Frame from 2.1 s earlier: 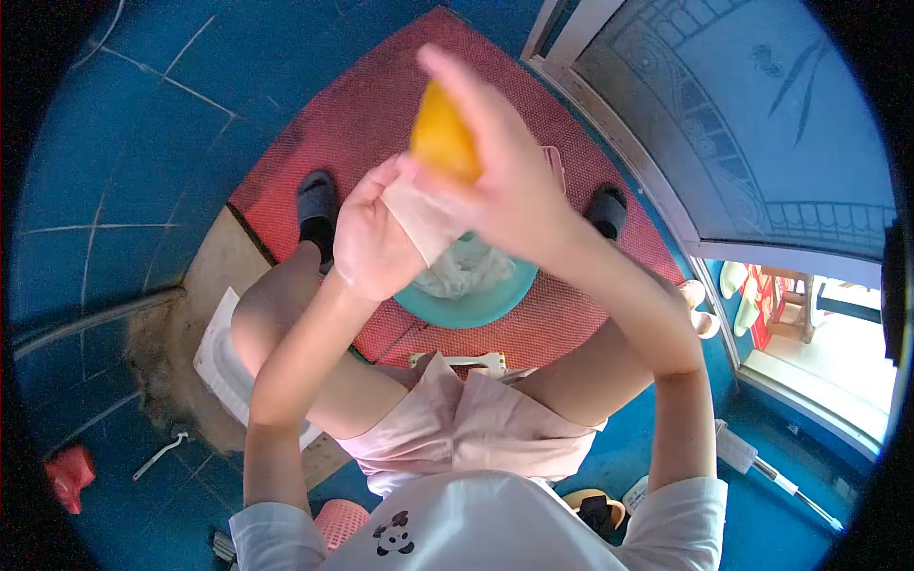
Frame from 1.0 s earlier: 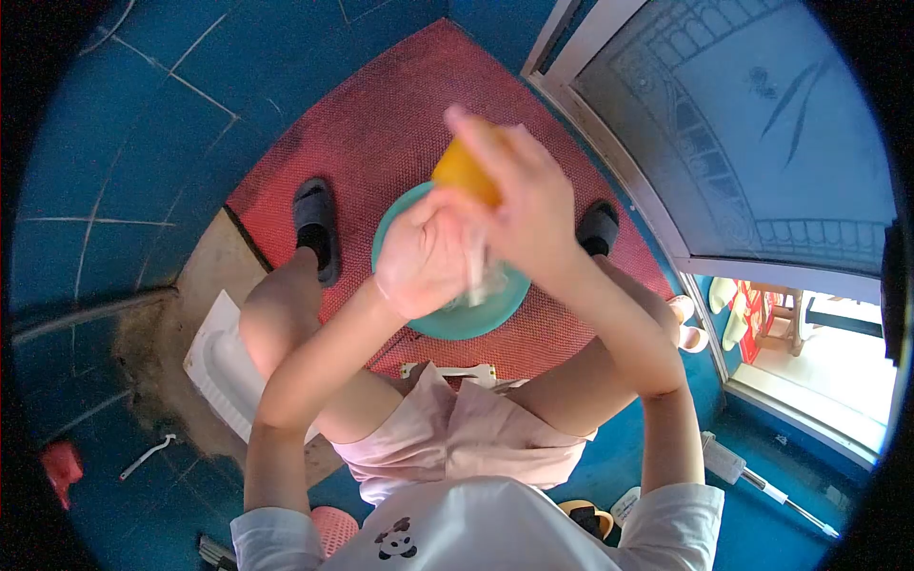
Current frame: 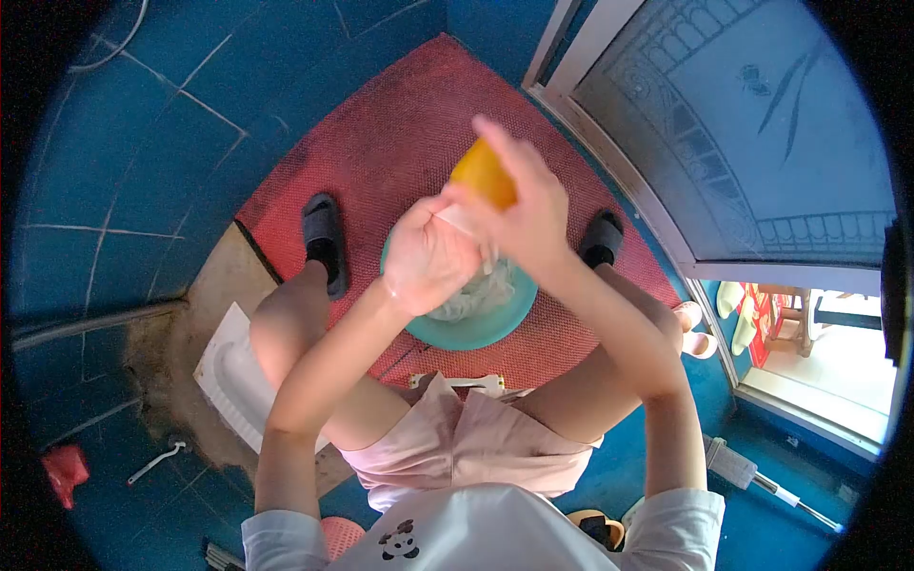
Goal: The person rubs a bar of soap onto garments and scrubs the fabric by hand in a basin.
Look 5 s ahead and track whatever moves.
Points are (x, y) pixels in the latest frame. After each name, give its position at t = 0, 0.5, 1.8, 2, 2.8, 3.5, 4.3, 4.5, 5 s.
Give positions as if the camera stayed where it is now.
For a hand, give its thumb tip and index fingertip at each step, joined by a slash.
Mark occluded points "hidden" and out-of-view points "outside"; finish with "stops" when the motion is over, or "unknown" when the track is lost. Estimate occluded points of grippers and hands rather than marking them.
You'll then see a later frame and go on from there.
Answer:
orange bar of soap: (484, 176) (459, 189) (549, 159) (547, 160) (521, 197) (553, 230) (556, 231) (547, 237) (598, 195)
white bra: (468, 231) (455, 239) (441, 223) (445, 231) (433, 206) (410, 197) (475, 260) (487, 256) (464, 216)
left hand: (444, 195)/(482, 184) (428, 200)/(469, 187) (438, 188)/(458, 194) (450, 207)/(468, 205) (421, 201)/(450, 166) (373, 177)/(398, 155) (494, 243)/(509, 240) (499, 265)/(494, 287) (460, 223)/(468, 197)
right hand: (451, 213)/(464, 145) (437, 222)/(446, 150) (577, 108)/(534, 113) (573, 109)/(530, 113) (512, 164)/(480, 150) (543, 247)/(481, 193) (543, 270)/(485, 170) (529, 272)/(472, 184) (593, 217)/(535, 125)

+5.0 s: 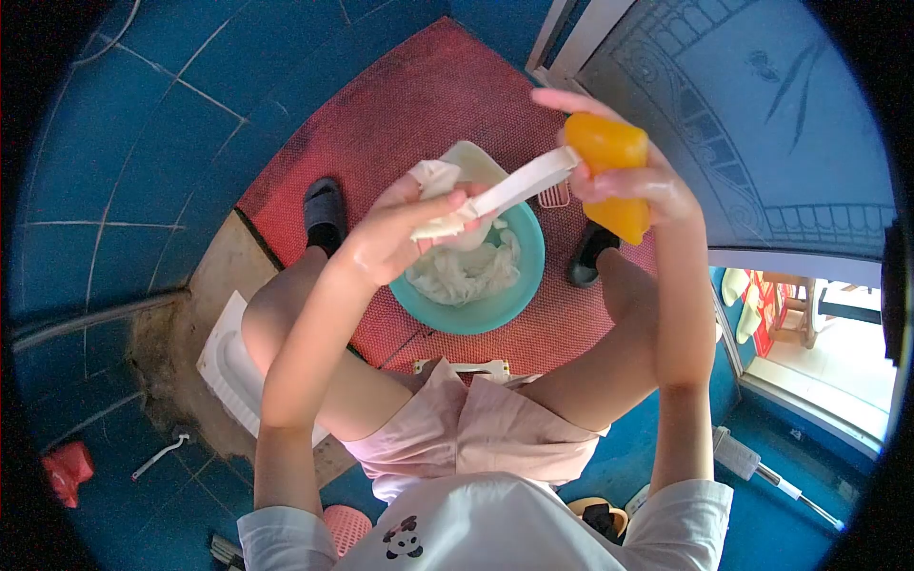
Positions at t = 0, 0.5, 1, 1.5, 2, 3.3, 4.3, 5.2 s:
orange bar of soap: (610, 171) (627, 174) (638, 179) (638, 179) (616, 199) (578, 189) (554, 197) (544, 243)
white bra: (470, 194) (482, 194) (488, 211) (495, 216) (506, 246) (478, 223) (482, 245) (473, 244)
left hand: (465, 201)/(473, 176) (452, 191)/(458, 170) (457, 182)/(478, 188) (455, 193)/(479, 200) (518, 251)/(531, 234) (483, 193)/(516, 199) (503, 234)/(521, 224) (493, 236)/(515, 227)
right hand: (606, 193)/(543, 100) (618, 179)/(568, 108) (651, 196)/(568, 103) (656, 202)/(563, 107) (641, 238)/(535, 145) (561, 190)/(583, 117) (529, 205)/(540, 168) (522, 231)/(527, 202)

